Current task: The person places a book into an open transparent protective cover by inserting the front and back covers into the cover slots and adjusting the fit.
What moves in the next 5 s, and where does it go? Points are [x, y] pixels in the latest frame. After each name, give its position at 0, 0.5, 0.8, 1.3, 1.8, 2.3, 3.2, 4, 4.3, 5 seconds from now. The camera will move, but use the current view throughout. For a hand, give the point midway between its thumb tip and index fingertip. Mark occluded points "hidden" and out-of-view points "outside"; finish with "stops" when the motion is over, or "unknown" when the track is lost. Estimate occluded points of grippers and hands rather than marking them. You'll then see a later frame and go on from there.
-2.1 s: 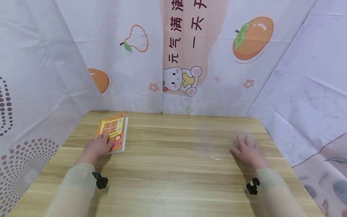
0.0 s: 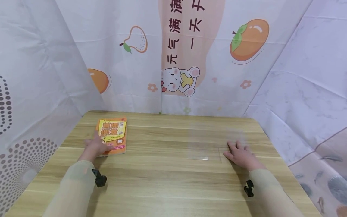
orange book: [112, 135] [113, 135] [114, 134] [115, 133] [120, 129] [128, 128] [137, 124] [143, 122] [145, 123] [147, 123]
transparent book cover: [220, 143] [219, 143] [218, 143] [217, 143] [217, 143] [214, 143] hidden [198, 144] [195, 146] [187, 148]
left hand: [103, 139] [100, 142] [98, 142] [103, 139] [110, 131] [118, 129] [128, 124] [133, 123] [135, 123] [137, 123]

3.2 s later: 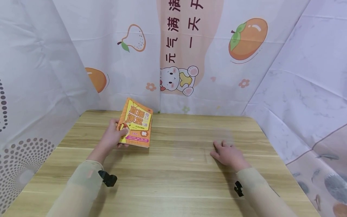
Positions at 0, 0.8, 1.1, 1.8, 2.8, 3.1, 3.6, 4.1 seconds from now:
orange book: [136, 124] [142, 122] [143, 122] [146, 122] [151, 123] [153, 125] [160, 127] [165, 129]
transparent book cover: hidden [197, 144] [194, 145] [186, 147] [177, 149] stops
left hand: [126, 124] [132, 123] [134, 123] [136, 123] [141, 124] [143, 125] [150, 127] [155, 129]

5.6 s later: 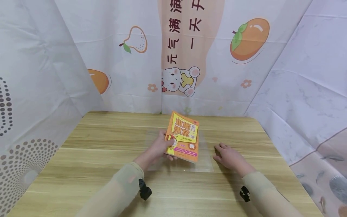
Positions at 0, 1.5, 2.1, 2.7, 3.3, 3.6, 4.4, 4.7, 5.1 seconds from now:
orange book: [183, 137] [182, 146] stops
left hand: [174, 136] [176, 151] [163, 142] [161, 149] [158, 151] unknown

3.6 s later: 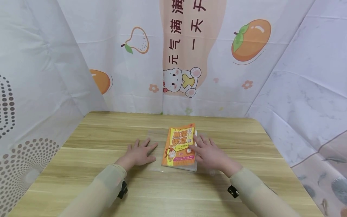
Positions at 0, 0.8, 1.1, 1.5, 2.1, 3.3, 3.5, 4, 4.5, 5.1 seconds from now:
orange book: [180, 147] [180, 147] [180, 148] [181, 148] [182, 148] [188, 149] [189, 149] [192, 150] stops
right hand: [195, 151] [185, 162] [185, 164] [186, 164] [189, 165] unknown

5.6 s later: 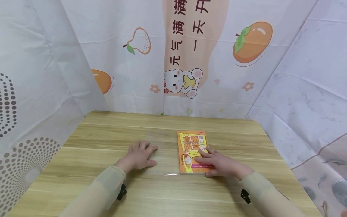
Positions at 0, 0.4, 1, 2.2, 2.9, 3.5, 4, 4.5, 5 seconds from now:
orange book: [195, 151] [197, 153] hidden [201, 155] stops

